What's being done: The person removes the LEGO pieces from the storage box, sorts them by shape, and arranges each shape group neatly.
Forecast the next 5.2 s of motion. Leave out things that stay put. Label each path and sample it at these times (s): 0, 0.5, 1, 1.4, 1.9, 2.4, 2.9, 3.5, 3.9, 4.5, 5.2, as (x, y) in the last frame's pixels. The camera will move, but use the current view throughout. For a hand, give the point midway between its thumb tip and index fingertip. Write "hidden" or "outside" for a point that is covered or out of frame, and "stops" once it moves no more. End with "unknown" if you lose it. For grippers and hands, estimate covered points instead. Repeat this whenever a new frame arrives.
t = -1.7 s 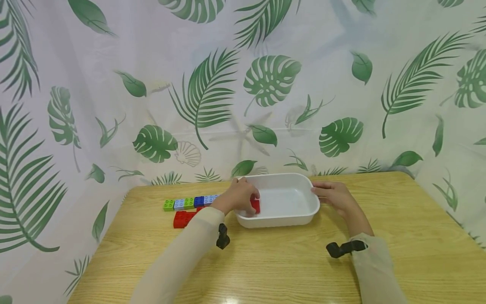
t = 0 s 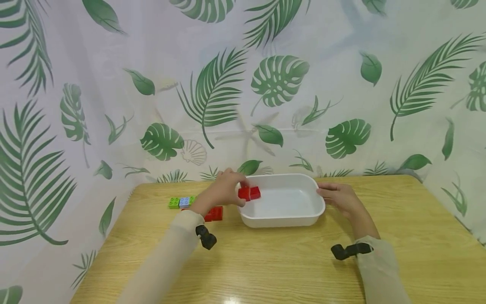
red square LEGO brick: (244, 193) (216, 194) (188, 200) (176, 207) (172, 213) (173, 215) (174, 216) stops
left hand: (254, 192) (230, 192) (203, 198) (193, 205) (189, 210) (189, 213) (191, 213) (192, 214) stops

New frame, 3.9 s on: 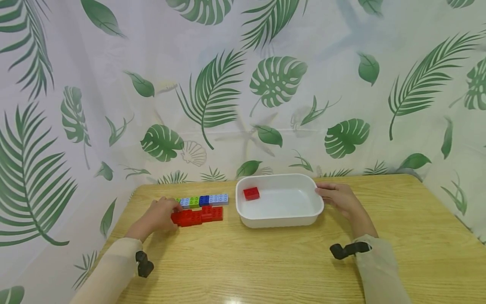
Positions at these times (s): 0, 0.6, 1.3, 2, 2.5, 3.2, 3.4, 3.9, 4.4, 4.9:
left hand: (193, 215) (194, 214) (195, 213) (196, 204) (221, 192) (258, 189) (261, 189) (262, 190) (263, 189) (267, 190)

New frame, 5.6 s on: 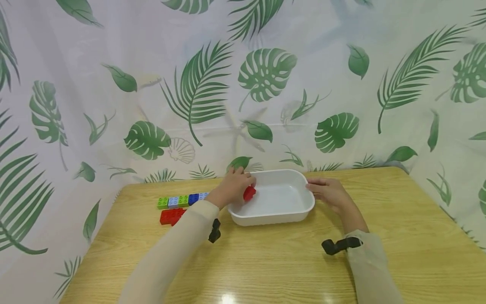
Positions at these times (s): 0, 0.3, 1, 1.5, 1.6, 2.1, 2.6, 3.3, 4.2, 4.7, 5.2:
red square LEGO brick: (249, 193) (250, 194) (249, 191) (236, 187) (232, 186) (217, 184) (191, 189) (160, 200) (151, 214) (153, 218) (156, 217)
left hand: (257, 189) (258, 191) (257, 190) (244, 187) (241, 186) (226, 183) (202, 187) (173, 197) (166, 209) (167, 213) (171, 213)

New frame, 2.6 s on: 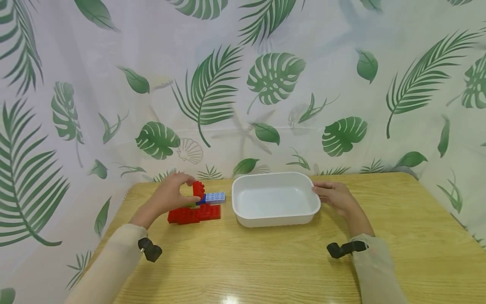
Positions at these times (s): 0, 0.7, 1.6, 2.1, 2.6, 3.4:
red square LEGO brick: (198, 189) (168, 199) (159, 213) (161, 216) (164, 216) (165, 215)
left hand: (209, 187) (181, 196) (173, 208) (174, 212) (178, 212) (179, 211)

